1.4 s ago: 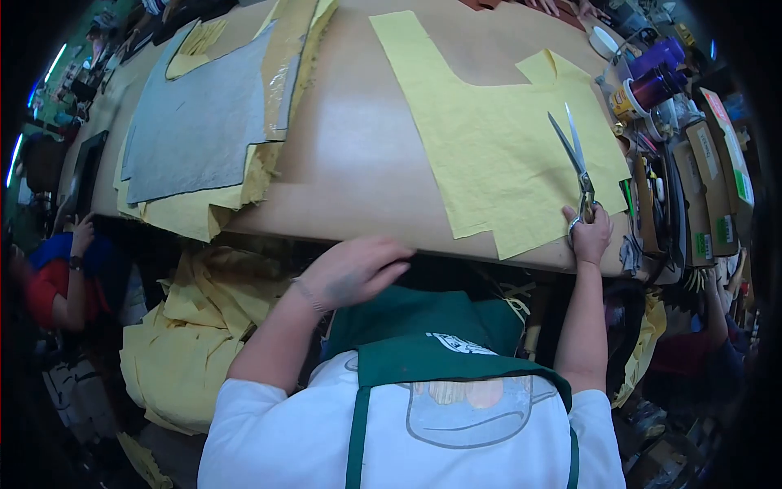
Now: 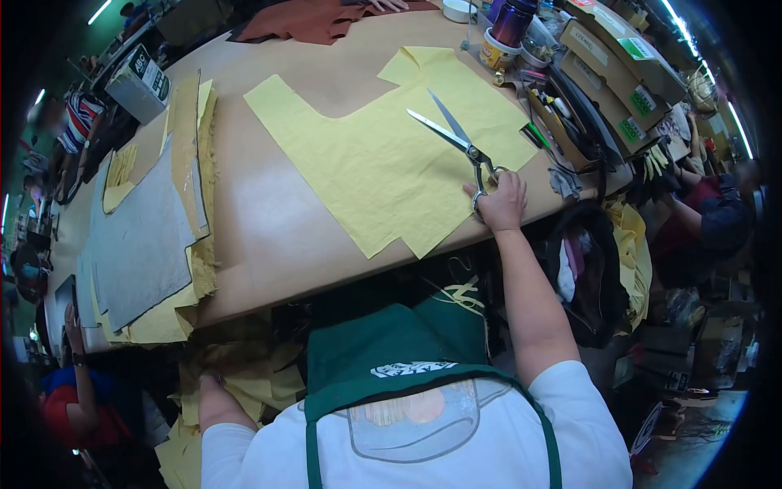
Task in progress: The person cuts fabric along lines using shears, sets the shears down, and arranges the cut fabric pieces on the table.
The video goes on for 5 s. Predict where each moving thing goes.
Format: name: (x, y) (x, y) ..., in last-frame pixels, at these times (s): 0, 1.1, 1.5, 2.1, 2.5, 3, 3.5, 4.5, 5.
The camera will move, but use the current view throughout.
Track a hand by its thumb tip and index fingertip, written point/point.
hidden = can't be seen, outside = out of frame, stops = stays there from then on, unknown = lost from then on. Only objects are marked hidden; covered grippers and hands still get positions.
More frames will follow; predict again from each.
yellow cut fabric piece: hidden hidden hidden (228, 380) (225, 398) (212, 413) (190, 423) (307, 159) (283, 114)
left hand: (214, 359)/(205, 353) (313, 315)/(306, 299) (287, 363)/(279, 355) (229, 365)/(233, 369) (211, 403)/(211, 406) (171, 426)/(176, 423) (128, 458)/(134, 460) (300, 169)/(280, 155) (244, 88)/(238, 78)
right hand: (467, 190)/(494, 180) (470, 189)/(494, 181) (470, 186)/(496, 174) (477, 183)/(502, 174) (473, 186)/(497, 180) (475, 185)/(498, 175) (473, 183)/(499, 173) (485, 182)/(507, 167) (371, 80)/(379, 48)

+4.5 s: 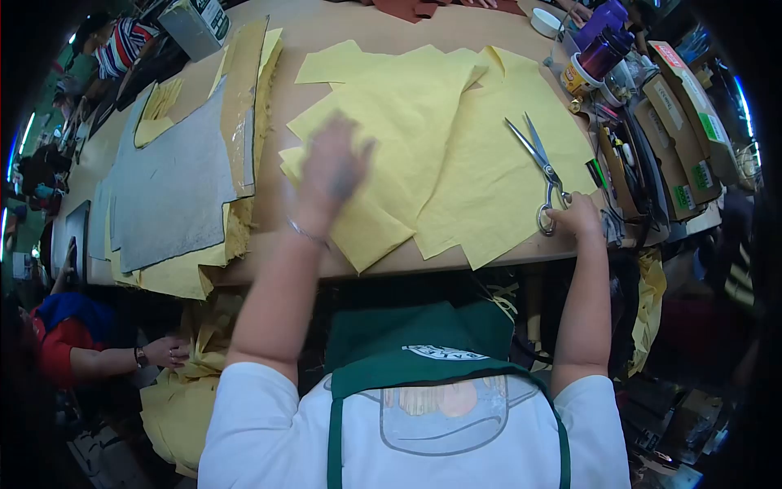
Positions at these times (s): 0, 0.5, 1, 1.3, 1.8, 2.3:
yellow cut fabric piece: (385, 141) (369, 86) (418, 167) (415, 205) (381, 172) (385, 187)
left hand: (375, 150)/(354, 129) (328, 46)/(324, 33) (378, 301)/(382, 293) (356, 307)/(347, 289) (310, 69)/(300, 64) (332, 232)/(320, 223)
right hand: (546, 208)/(568, 199) (473, 79)/(487, 48) (489, 241)/(486, 234) (480, 288)/(478, 280) (478, 286)/(475, 273) (469, 285)/(471, 281)

